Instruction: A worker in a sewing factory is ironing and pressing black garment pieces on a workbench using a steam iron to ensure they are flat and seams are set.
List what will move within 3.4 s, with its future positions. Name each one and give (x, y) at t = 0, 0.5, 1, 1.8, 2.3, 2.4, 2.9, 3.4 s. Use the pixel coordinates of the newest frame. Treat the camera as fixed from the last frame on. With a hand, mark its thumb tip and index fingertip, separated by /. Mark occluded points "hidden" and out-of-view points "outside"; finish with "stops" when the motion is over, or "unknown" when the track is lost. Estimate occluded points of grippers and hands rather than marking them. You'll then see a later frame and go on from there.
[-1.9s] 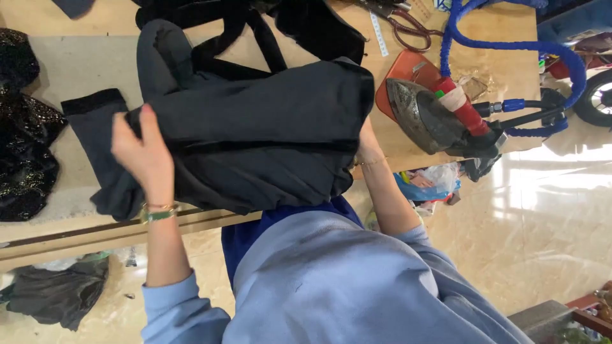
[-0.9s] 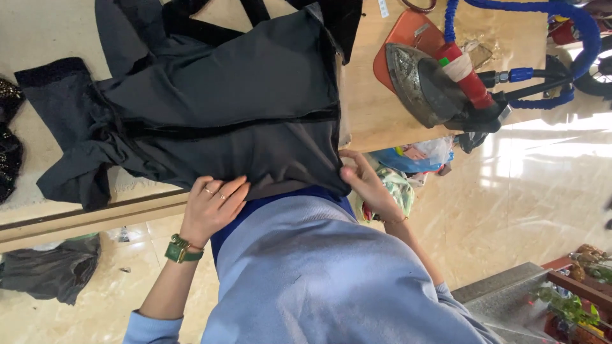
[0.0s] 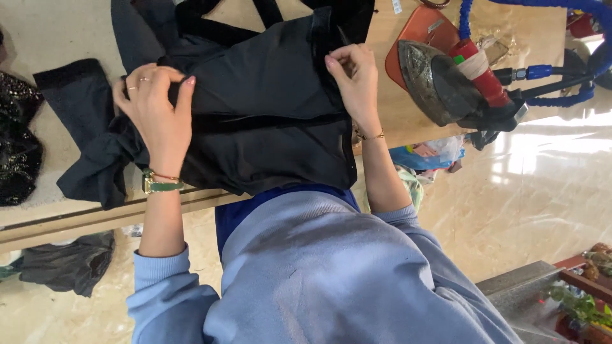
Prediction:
black garment with velvet trim: (228, 119) (239, 110) (224, 107) (231, 107) (226, 107) (227, 109) (225, 120) (213, 129)
left hand: (195, 79)/(187, 81) (163, 74)/(151, 78) (225, 98)/(217, 88) (288, 137)/(282, 101) (269, 60)/(264, 50) (265, 63)/(255, 53) (237, 56)/(231, 50) (241, 100)/(211, 69)
right hand: (327, 57)/(332, 55) (319, 48)/(323, 41) (334, 27)/(334, 23) (350, 49)/(351, 34) (318, 106)/(316, 69) (319, 104)/(318, 68) (319, 94)/(318, 55) (305, 96)/(315, 53)

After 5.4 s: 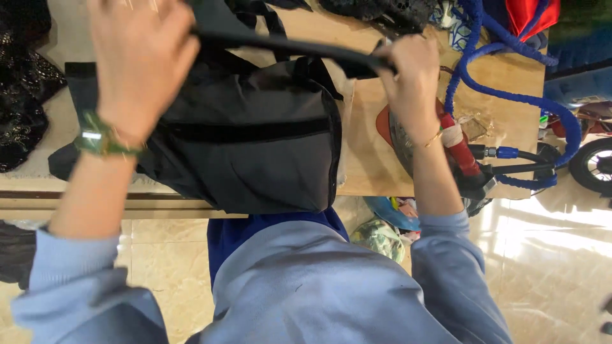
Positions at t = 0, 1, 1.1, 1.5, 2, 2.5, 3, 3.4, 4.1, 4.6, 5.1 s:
steam iron with red handle: (445, 151) (445, 151) (445, 151) (438, 150) (389, 152) (321, 136) (369, 142) (295, 138) (301, 140) (341, 141) (352, 146)
black pressing cloth: (282, 48) (275, 122) (277, 121) (277, 120) (269, 117) stops
left hand: (200, 40)/(188, 39) (310, 167)/(303, 128) (314, 162)/(305, 126) (334, 171)/(326, 127) (272, 165)/(245, 134) (250, 160)/(224, 135) (252, 157)/(225, 136) (229, 159)/(204, 141) (216, 161)/(193, 148) (223, 165)/(202, 149) (225, 169)/(199, 152)
right hand: (376, 58)/(377, 61) (317, 166)/(309, 130) (331, 165)/(322, 130) (433, 134)/(465, 116) (391, 144)/(402, 115) (314, 140)/(330, 121) (366, 142)/(384, 121) (284, 151)/(296, 116) (296, 147)/(320, 118) (340, 149)/(363, 126) (352, 144)/(373, 127)

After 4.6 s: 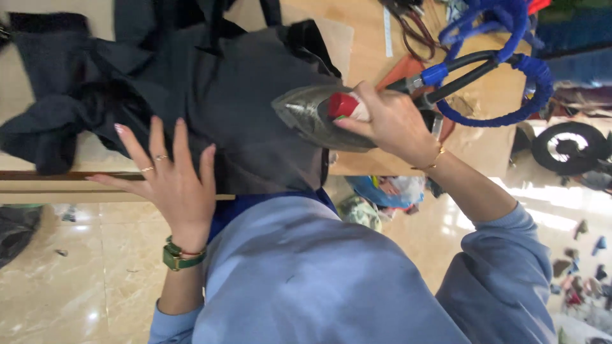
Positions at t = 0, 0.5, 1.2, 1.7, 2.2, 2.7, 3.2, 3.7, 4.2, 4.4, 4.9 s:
black garment with velvet trim: (182, 105) (182, 105) (182, 105) (182, 105) (182, 105) (182, 105) (182, 105) (182, 105) (182, 105) (182, 105) (200, 111)
steam iron with red handle: (339, 118) (351, 123) (363, 120) (302, 111) (347, 111) (405, 129) (425, 132) stops
black pressing cloth: (253, 91) (253, 91) (253, 91) (253, 91) (253, 91) (253, 91) (306, 78) outside outside stops
left hand: (212, 141)/(185, 123) (213, 146)/(183, 126) (221, 146)/(183, 122) (217, 146)/(176, 123) (244, 147)/(219, 123) (253, 146)/(252, 140) (262, 104)/(254, 98) (308, 16)/outside (289, 148)/(289, 108) (276, 147)/(274, 106) (161, 117)/(136, 90)
right hand: (337, 126)/(362, 102) (350, 121)/(372, 103) (358, 124)/(381, 107) (289, 118)/(310, 95) (339, 115)/(362, 97) (403, 121)/(421, 111) (425, 112)/(440, 109) (421, 110)/(448, 88) (323, 125)/(330, 91) (314, 138)/(314, 99) (340, 97)/(337, 86)

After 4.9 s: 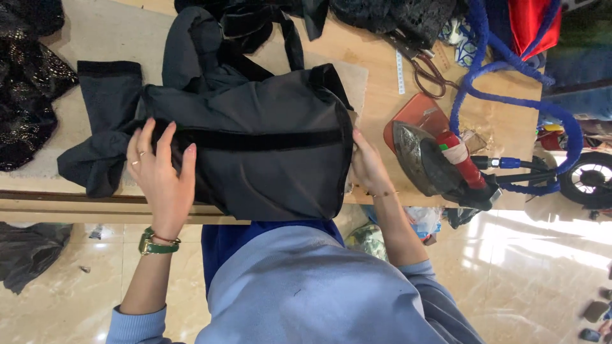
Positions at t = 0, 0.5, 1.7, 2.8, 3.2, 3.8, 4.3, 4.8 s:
black garment with velvet trim: (229, 141) (227, 157) (226, 115) (214, 136) (220, 140) (202, 132) stops
left hand: (197, 147)/(178, 124) (170, 158)/(148, 163) (171, 144)/(165, 158) (96, 173)/(82, 165) (172, 94)/(181, 86) (198, 119)/(198, 105) (260, 155)/(254, 134) (223, 120)/(223, 119)
right hand: (356, 131)/(353, 120) (326, 160)/(331, 139) (361, 138)/(344, 118) (376, 155)/(372, 141) (349, 95)/(348, 100) (346, 90)/(357, 73) (354, 142)/(359, 126) (318, 136)/(316, 119)

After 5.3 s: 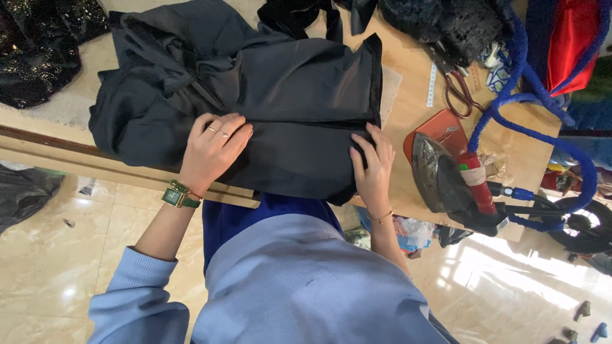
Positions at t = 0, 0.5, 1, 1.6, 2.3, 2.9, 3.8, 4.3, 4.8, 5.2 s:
black garment with velvet trim: (237, 113) (248, 97) (252, 100) (249, 102) (246, 103) (247, 100) (248, 102) (240, 98) (241, 101) (235, 105)
left hand: (250, 130)/(251, 126) (242, 127)/(222, 105) (293, 137)/(280, 111) (314, 142)/(302, 121) (238, 118)/(220, 98) (307, 191)/(316, 162) (294, 152)/(284, 113) (293, 70)/(287, 62) (289, 105)/(286, 74) (276, 153)/(264, 111)
right hand: (354, 147)/(353, 135) (362, 173)/(379, 154) (384, 150)/(382, 142) (378, 119)/(386, 113) (371, 120)/(371, 104) (342, 186)/(353, 177) (370, 119)/(376, 117) (372, 120)/(373, 104) (351, 118)/(362, 91) (336, 124)/(356, 93)

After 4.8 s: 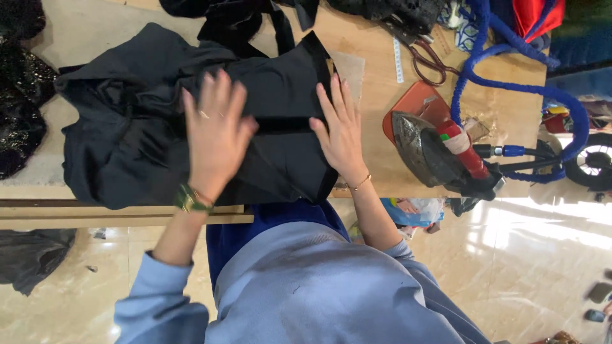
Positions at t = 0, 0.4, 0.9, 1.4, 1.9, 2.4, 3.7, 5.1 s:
black pressing cloth: (258, 11) (258, 11) (258, 11) (258, 11) (258, 11) outside (286, 62) (306, 96)
left hand: (251, 117)/(239, 87) (251, 166)/(228, 128) (213, 171)/(215, 175) (282, 157)/(265, 131) (330, 168)/(320, 131) (331, 165)/(321, 133) (255, 108)/(254, 94) (217, 90)/(210, 101)
right hand: (317, 115)/(322, 85) (305, 123)/(317, 88) (281, 178)/(280, 130) (331, 162)/(324, 137) (339, 94)/(329, 87) outside (307, 62)/(295, 40) (411, 121)/(404, 104)

